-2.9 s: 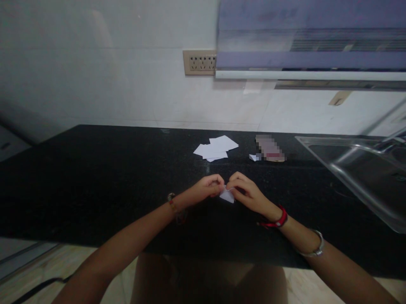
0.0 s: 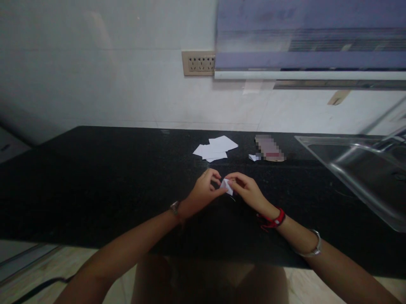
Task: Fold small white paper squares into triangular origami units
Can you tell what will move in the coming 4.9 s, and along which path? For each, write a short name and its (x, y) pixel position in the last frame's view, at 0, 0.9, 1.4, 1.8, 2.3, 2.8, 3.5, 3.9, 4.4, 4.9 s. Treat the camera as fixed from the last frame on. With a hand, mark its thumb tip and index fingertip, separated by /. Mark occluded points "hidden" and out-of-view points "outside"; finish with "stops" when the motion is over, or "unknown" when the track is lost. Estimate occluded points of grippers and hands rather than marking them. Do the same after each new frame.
left hand: (227, 187)/(222, 179) (224, 185)/(225, 186) (223, 184)/(221, 185) (222, 180)/(218, 176) (215, 183)/(219, 181) (221, 184)/(221, 182) (218, 192)/(221, 191) (221, 197)/(221, 195) (222, 195)/(220, 196) (220, 192)/(219, 192)
right hand: (229, 183)/(226, 180) (229, 182)/(228, 183) (228, 184)/(225, 186) (232, 188)/(225, 184) (231, 187)/(225, 181) (233, 184)/(230, 182) (227, 193)/(225, 194) (229, 197)/(223, 193) (229, 197)/(225, 196) (227, 191)/(226, 193)

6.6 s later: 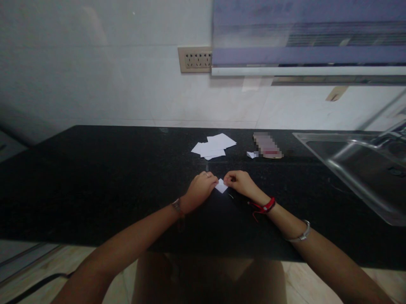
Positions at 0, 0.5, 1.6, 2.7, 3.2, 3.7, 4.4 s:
left hand: (217, 184)/(217, 185) (214, 190)/(217, 188) (212, 191)/(220, 188) (217, 189)/(217, 185) (217, 182)/(217, 183) (214, 186)/(215, 187) (213, 191)/(216, 191)

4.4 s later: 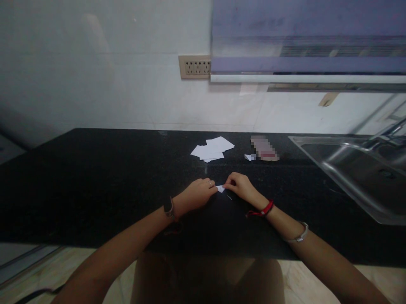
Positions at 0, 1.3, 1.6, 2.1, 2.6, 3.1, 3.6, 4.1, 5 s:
small folded white paper: (221, 188) (225, 187) (225, 187) (223, 188) (214, 174) (215, 176) stops
left hand: (212, 193)/(215, 193) (213, 193)/(223, 189) (214, 194)/(224, 189) (206, 191)/(220, 191) (212, 180)/(213, 177) (211, 180)/(213, 179) (213, 180)/(212, 180) stops
right hand: (225, 185)/(227, 187) (230, 184)/(233, 183) (227, 181)/(233, 182) (227, 186)/(225, 182) (225, 185)/(226, 185) (218, 176)/(216, 175) (221, 178)/(217, 172) (222, 174)/(220, 176) (222, 174)/(220, 177)

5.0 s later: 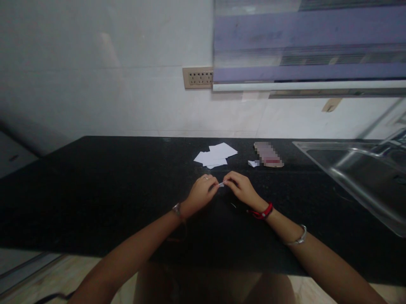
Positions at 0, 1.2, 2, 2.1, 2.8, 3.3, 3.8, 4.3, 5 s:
left hand: (219, 185)/(217, 188) (219, 187)/(219, 183) (216, 186)/(219, 179) (216, 185)/(217, 178) (220, 186)/(217, 178) (220, 185)/(218, 182) (217, 184)/(218, 183) (218, 183)/(217, 185) (219, 184)/(217, 189)
right hand: (225, 181)/(224, 184) (224, 182)/(222, 176) (226, 184)/(221, 178) (225, 184)/(220, 179) (227, 184)/(222, 184) (222, 185)/(221, 179) (220, 188)/(220, 183) (220, 190)/(220, 183) (220, 190)/(220, 188)

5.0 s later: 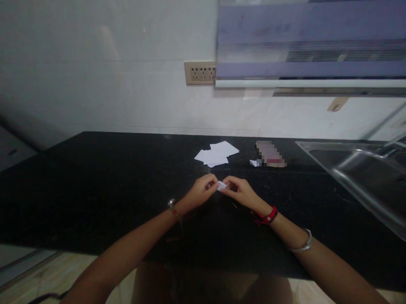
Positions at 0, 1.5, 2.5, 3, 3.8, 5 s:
left hand: (219, 184)/(218, 188) (219, 186)/(218, 187) (219, 188)/(219, 188) (218, 185)/(219, 187) (214, 177)/(213, 178) (217, 182)/(219, 183)
right hand: (221, 190)/(221, 188) (223, 186)/(222, 183) (223, 187)/(221, 188) (224, 186)/(222, 187) (228, 179)/(228, 179) (222, 187)/(222, 186)

